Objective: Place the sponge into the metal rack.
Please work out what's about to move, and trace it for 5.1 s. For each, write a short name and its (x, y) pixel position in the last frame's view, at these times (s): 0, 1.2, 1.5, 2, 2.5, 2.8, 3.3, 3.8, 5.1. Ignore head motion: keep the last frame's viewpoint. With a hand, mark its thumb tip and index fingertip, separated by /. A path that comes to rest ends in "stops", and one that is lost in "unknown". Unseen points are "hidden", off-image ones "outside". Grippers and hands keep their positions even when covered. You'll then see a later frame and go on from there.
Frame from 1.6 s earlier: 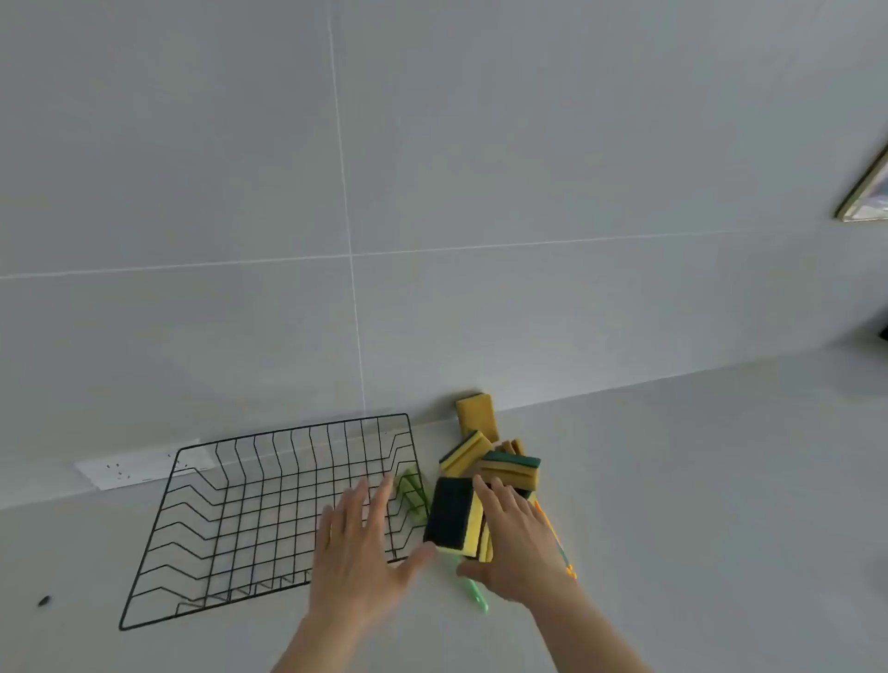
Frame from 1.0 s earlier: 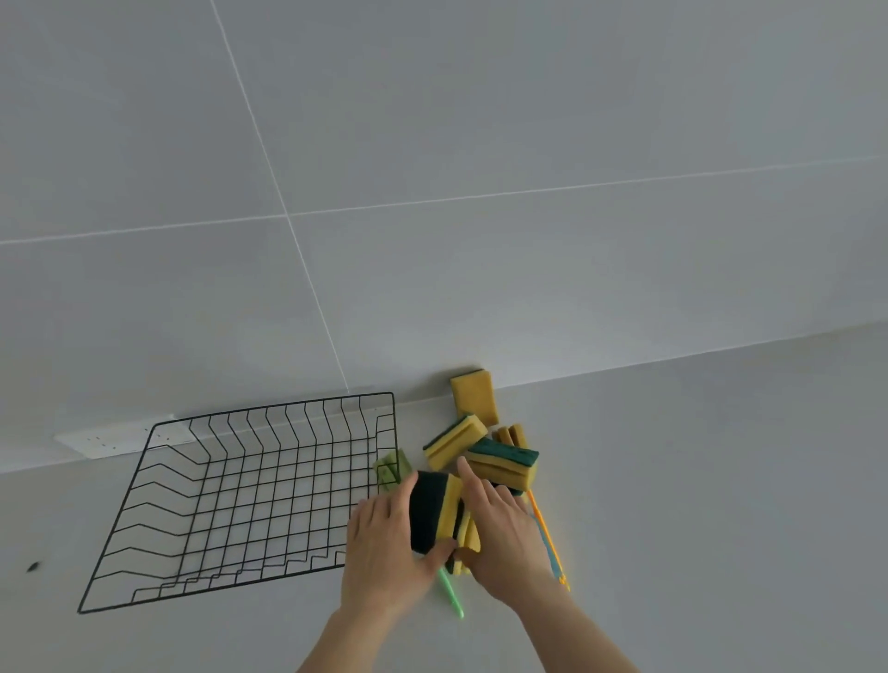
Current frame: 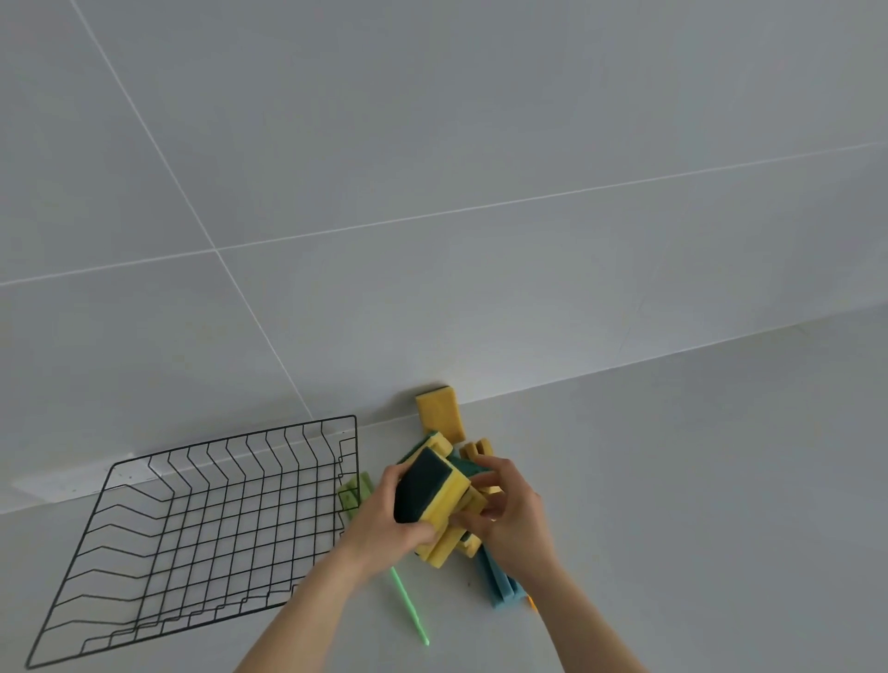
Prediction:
yellow sponge with dark green top: (430, 493) (328, 498) (245, 501) (176, 497) (173, 492) (174, 495) (170, 491) (170, 493) (151, 500)
yellow sponge with dark green top: (454, 529) (324, 538) (241, 539) (169, 527) (168, 518) (168, 520) (164, 518) (164, 521) (181, 520)
left hand: (435, 534)/(425, 473) (318, 544)/(318, 445) (216, 545)/(228, 454) (148, 533)/(158, 458) (151, 516)/(149, 455) (146, 528)/(149, 450) (138, 523)/(134, 449) (132, 530)/(129, 448) (398, 527)/(394, 479)
right hand: (458, 522)/(475, 463) (340, 544)/(311, 432) (256, 525)/(233, 442) (177, 517)/(167, 458) (183, 504)/(164, 442) (186, 509)/(168, 443) (159, 519)/(162, 456) (165, 520)/(159, 457) (450, 506)/(467, 457)

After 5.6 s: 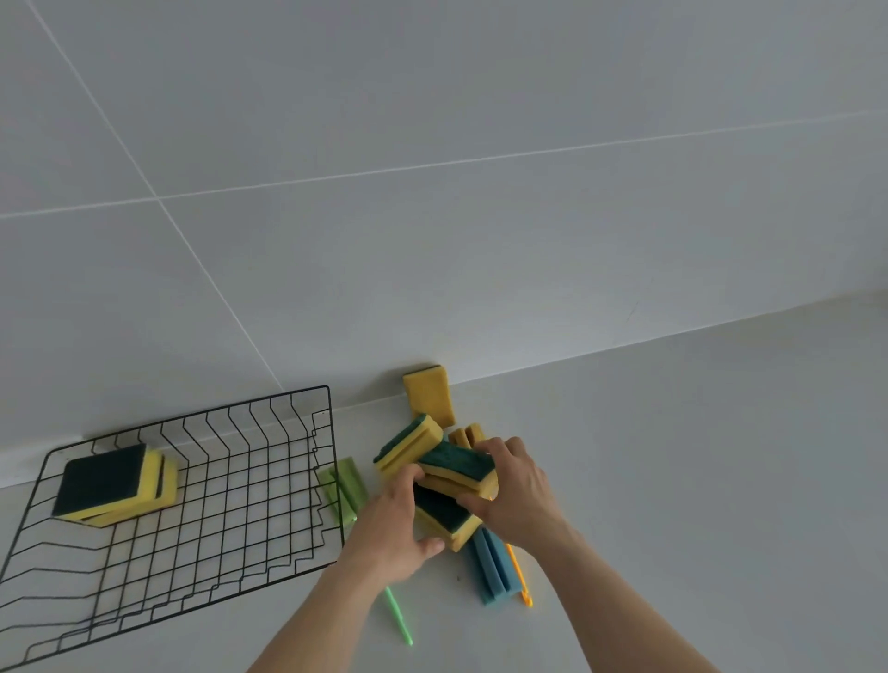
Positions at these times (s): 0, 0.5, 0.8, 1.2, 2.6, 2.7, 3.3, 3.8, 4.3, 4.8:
yellow sponge with green top: (457, 470) (456, 479) (458, 492) (459, 508) (195, 442) (194, 439) (195, 437) (184, 436) stops
yellow sponge with green top: (447, 513) (455, 520) (459, 531) (457, 543) (206, 474) (204, 470) (205, 464) (195, 464) (195, 462) (206, 457)
left hand: (448, 539)/(427, 478) (450, 529)/(420, 451) (453, 545)/(443, 464) (450, 549)/(446, 476) (174, 481)/(171, 412) (173, 480)/(171, 412) (174, 476)/(175, 414) (171, 481)/(164, 405) (171, 476)/(161, 411) (181, 457)/(168, 404)
right hand: (457, 492)/(475, 442) (475, 507)/(475, 445) (482, 520)/(464, 464) (471, 525)/(455, 472) (219, 465)/(197, 407) (218, 460)/(197, 405) (218, 456)/(198, 404) (204, 471)/(190, 395) (208, 458)/(199, 399) (226, 448)/(238, 393)

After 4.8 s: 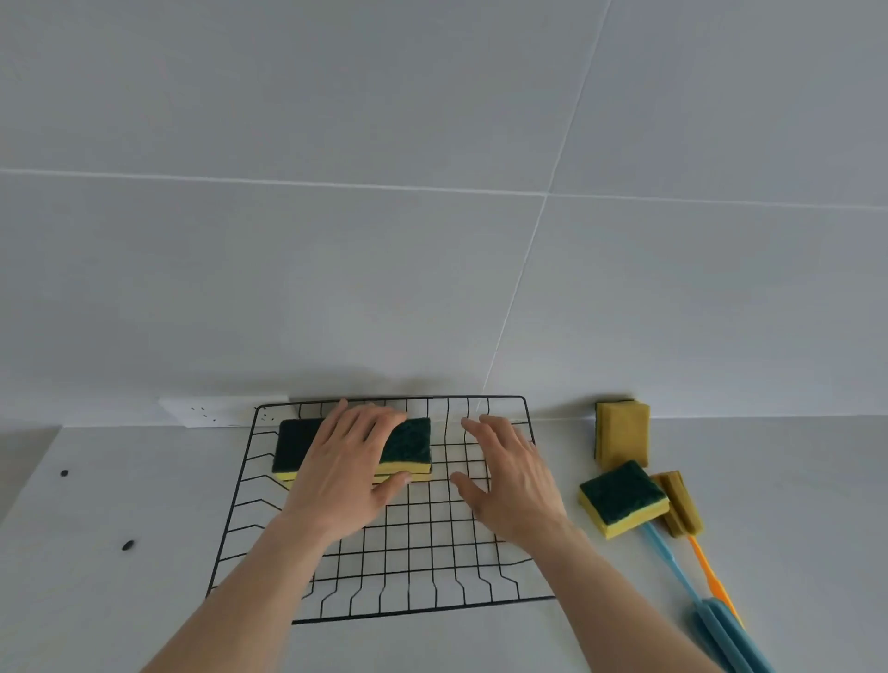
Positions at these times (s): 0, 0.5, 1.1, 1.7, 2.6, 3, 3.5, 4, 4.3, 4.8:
yellow sponge with green top: (623, 498) (623, 498) (630, 497) (608, 519) (620, 571) (620, 571) (620, 571) (618, 591) (620, 594) (634, 551)
yellow sponge with green top: (622, 433) (622, 433) (622, 433) (612, 446) (610, 451) (633, 501) (632, 548) (621, 559) (622, 561) (635, 514)
left hand: (411, 476)/(402, 416) (547, 501)/(525, 448) (646, 516)/(613, 452) (626, 556)/(601, 486) (638, 475)/(586, 428) (660, 534)/(618, 467) (645, 591)/(623, 508) (620, 606)/(612, 519) (619, 600)/(613, 521) (630, 560)/(627, 471)
right hand: (452, 475)/(466, 418) (584, 502)/(590, 459) (653, 449)/(667, 417) (617, 435)/(643, 405) (621, 474)/(626, 420) (663, 518)/(657, 448) (652, 576)/(634, 504) (643, 600)/(629, 521) (645, 594)/(629, 521) (660, 550)/(641, 471)

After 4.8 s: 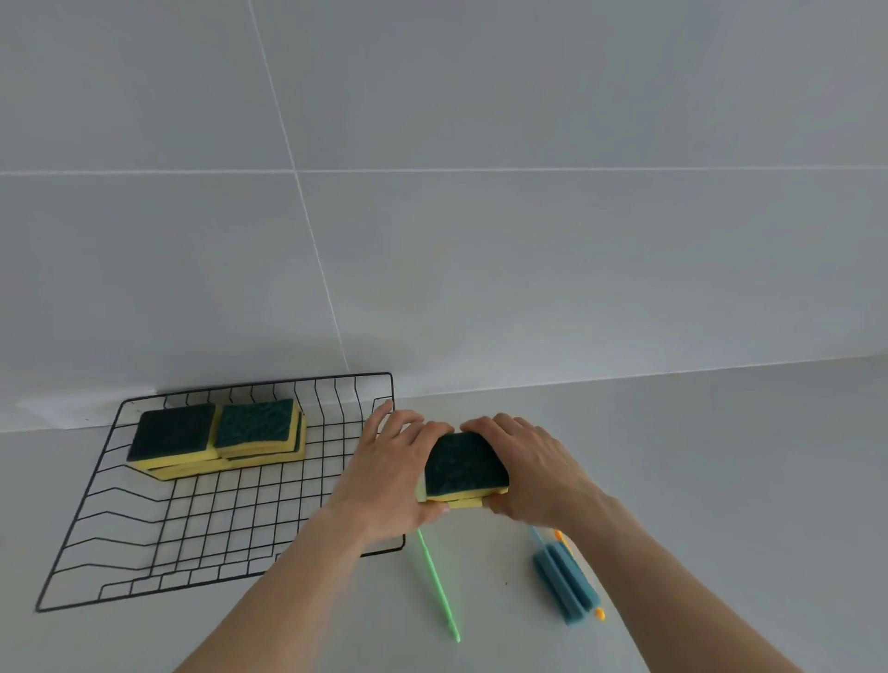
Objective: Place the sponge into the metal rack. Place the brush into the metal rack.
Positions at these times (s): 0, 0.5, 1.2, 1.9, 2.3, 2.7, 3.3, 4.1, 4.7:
yellow sponge with green top: (465, 501) (344, 452) stops
yellow sponge with green top: (463, 466) (337, 419) stops
green sponge brush: (420, 536) (420, 536) (420, 536) (420, 536) (420, 536) (420, 536) (420, 536) (473, 489) (239, 514)
blue sponge brush: (549, 558) (549, 558) (549, 558) (549, 558) (549, 558) (549, 558) (549, 558) (557, 477) (330, 472)
left hand: (452, 507)/(453, 428) (330, 456)/(323, 375) (319, 453)/(309, 388) (318, 462)/(312, 389) (324, 453)/(315, 388) (389, 474)/(390, 436) (412, 530)/(436, 520) (513, 506)/(518, 497) (252, 519)/(248, 516)
right hand: (481, 496)/(463, 426) (357, 445)/(340, 381) (344, 448)/(329, 395) (341, 455)/(340, 381) (349, 449)/(352, 386) (453, 481)/(458, 457) (533, 558)/(532, 526) (562, 492)/(552, 474) (352, 474)/(334, 466)

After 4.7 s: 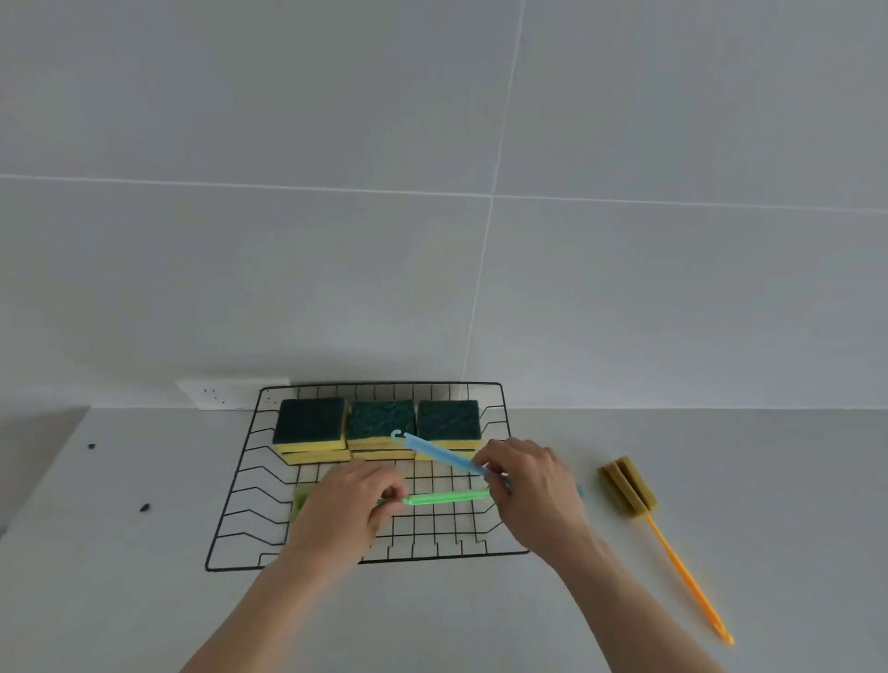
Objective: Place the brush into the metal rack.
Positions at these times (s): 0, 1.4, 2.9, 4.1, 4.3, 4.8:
green sponge brush: (388, 501) (339, 529) stops
blue sponge brush: (480, 470) (369, 498) (401, 506) stops
yellow sponge brush with orange handle: (658, 534) (658, 534) (658, 534) (651, 531) (652, 522) (553, 488)
left hand: (406, 506)/(404, 503) (299, 492)/(306, 488) (462, 493)/(456, 492) (622, 512)/(646, 474) (627, 495)/(642, 459) (517, 467)/(514, 439)
right hand: (491, 475)/(477, 466) (388, 503)/(377, 482) (551, 513)/(546, 487) (694, 584)/(695, 574) (692, 575)/(692, 563) (596, 528)/(595, 514)

